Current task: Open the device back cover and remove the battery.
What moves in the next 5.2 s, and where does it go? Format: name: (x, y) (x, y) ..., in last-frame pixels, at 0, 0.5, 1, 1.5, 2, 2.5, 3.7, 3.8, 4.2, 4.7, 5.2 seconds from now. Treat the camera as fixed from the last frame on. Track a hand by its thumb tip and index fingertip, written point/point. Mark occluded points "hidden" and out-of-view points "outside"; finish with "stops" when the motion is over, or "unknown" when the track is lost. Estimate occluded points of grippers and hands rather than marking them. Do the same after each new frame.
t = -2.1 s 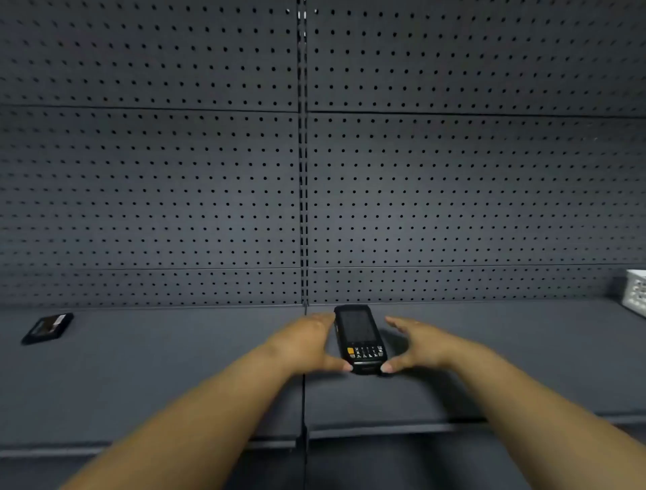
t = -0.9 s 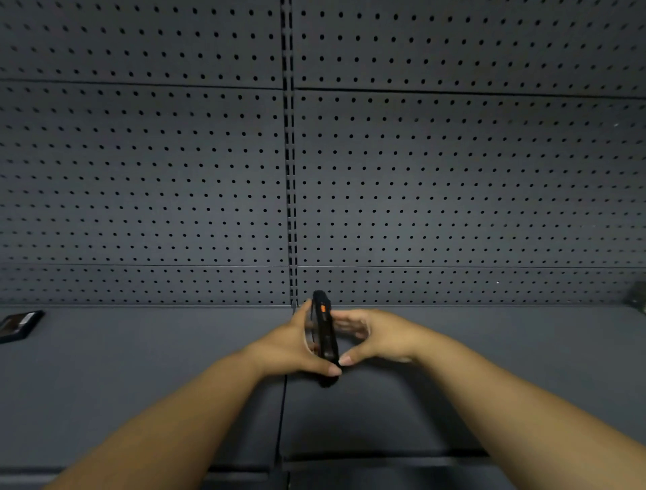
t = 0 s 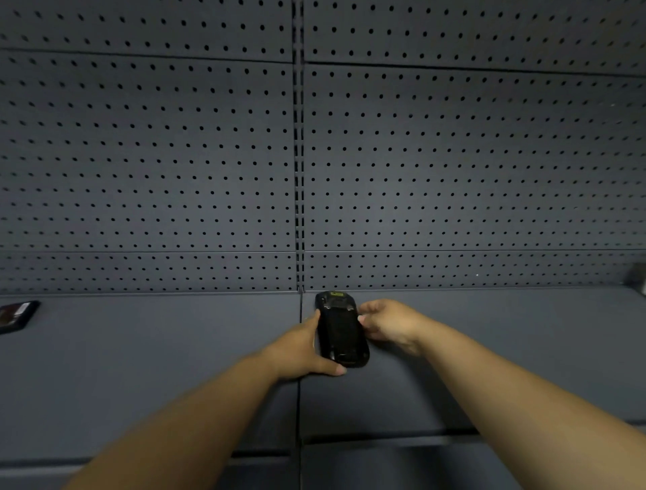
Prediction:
black plastic back cover: (344, 333) (345, 333) (344, 333) (344, 333) (344, 332) (344, 332) (344, 331) (344, 330) (346, 323) (425, 337) (426, 347)
left hand: (346, 368)/(336, 308) (345, 367)/(337, 318) (344, 369)/(335, 321) (344, 370)/(332, 320) (329, 317)/(323, 311) (312, 303)/(319, 302) (335, 372)/(326, 302) (335, 371)/(326, 302) (335, 371)/(334, 304) (338, 367)/(333, 308) (338, 367)/(336, 312)
right hand: (360, 320)/(352, 317) (361, 310)/(361, 312) (361, 304)/(362, 311) (361, 302)/(364, 310) (340, 337)/(348, 317) (346, 354)/(350, 321) (341, 351)/(336, 302) (335, 344)/(337, 304) (338, 305)/(340, 297) (422, 317)/(416, 315) (347, 342)/(344, 311)

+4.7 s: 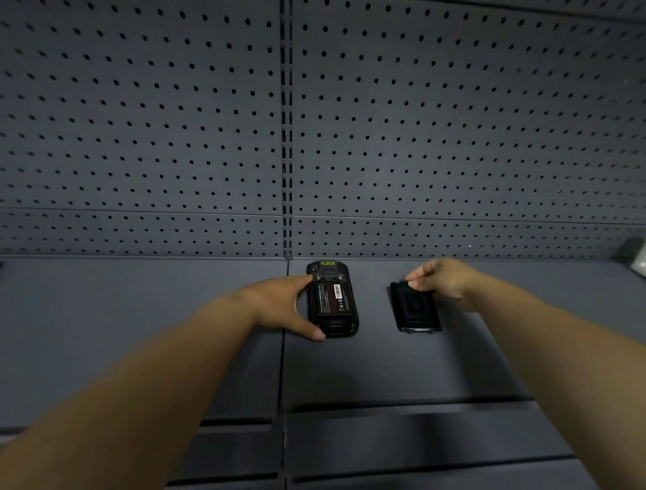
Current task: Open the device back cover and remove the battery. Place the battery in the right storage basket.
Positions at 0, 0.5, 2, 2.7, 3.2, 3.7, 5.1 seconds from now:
black battery with red and white label: (332, 299) (330, 299) hidden (569, 252) outside outside outside
left hand: (324, 335)/(321, 276) (324, 336)/(324, 280) (325, 323)/(318, 280) (506, 266)/(475, 262) (613, 269)/(571, 261) (644, 267)/(602, 260) outside/(642, 266)
right hand: (413, 287)/(406, 284) (334, 310)/(333, 279) (329, 264)/(363, 277) (544, 245)/(578, 263) outside outside outside

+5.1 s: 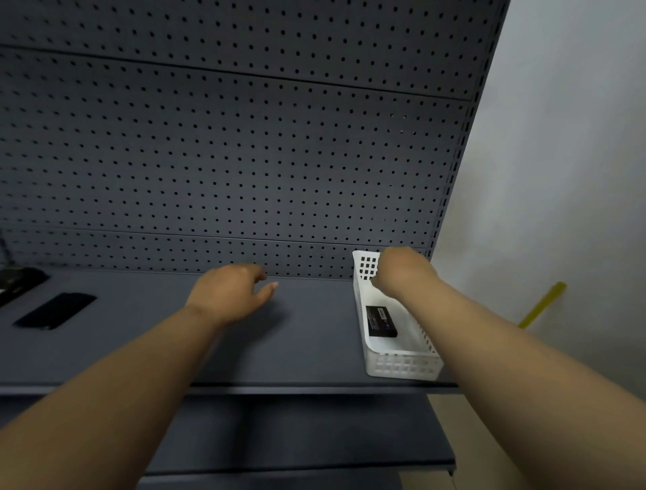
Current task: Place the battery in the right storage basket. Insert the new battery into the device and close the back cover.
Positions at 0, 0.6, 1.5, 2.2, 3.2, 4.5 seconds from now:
left hand: (275, 279)/(263, 273) (117, 281)/(115, 268) outside outside outside outside
right hand: (386, 278)/(387, 279) (189, 282)/(203, 281) (8, 288)/(50, 266) outside outside outside

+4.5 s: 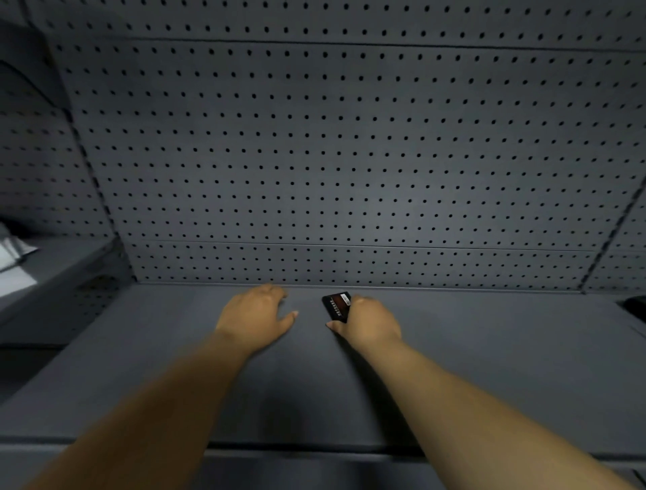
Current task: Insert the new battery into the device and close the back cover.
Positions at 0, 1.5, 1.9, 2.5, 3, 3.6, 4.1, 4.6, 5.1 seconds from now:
black battery with red and white label: (339, 306) outside outside outside outside outside outside outside outside
left hand: (297, 308)/(286, 289) (631, 290)/(636, 297) outside outside outside outside outside outside outside
right hand: (330, 321)/(352, 308) outside outside outside outside outside outside outside outside

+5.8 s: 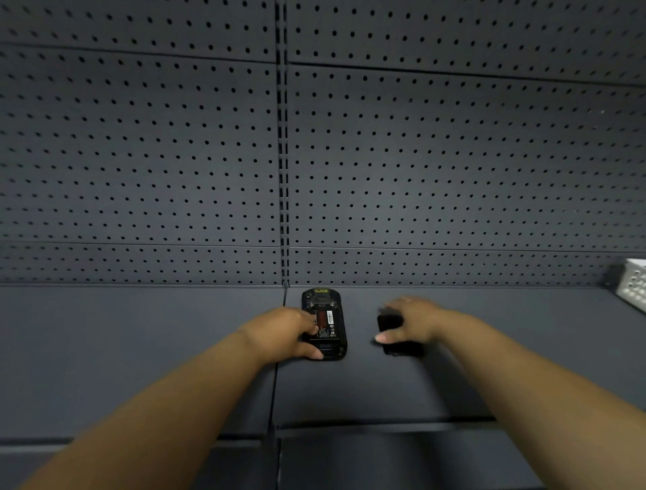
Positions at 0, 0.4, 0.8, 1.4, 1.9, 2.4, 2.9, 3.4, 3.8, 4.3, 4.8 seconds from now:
black plastic back cover: (400, 335) (399, 335) (359, 289) (326, 316) (325, 319) (325, 325) stops
left hand: (320, 353)/(313, 336) (319, 353)/(316, 331) (311, 353)/(311, 305) (313, 353)/(323, 298) (313, 353)/(326, 304) (313, 353)/(328, 311) (313, 354)/(327, 317) (312, 354)/(326, 318) (313, 355)/(316, 309) (311, 355)/(317, 297) (311, 356)/(313, 304)
right hand: (374, 337)/(382, 306) (392, 360)/(399, 317) (365, 275)/(361, 265) (328, 300)/(324, 291) (328, 306)/(332, 297) (330, 315)/(330, 304) (328, 315)/(328, 296) (329, 315)/(334, 301) stops

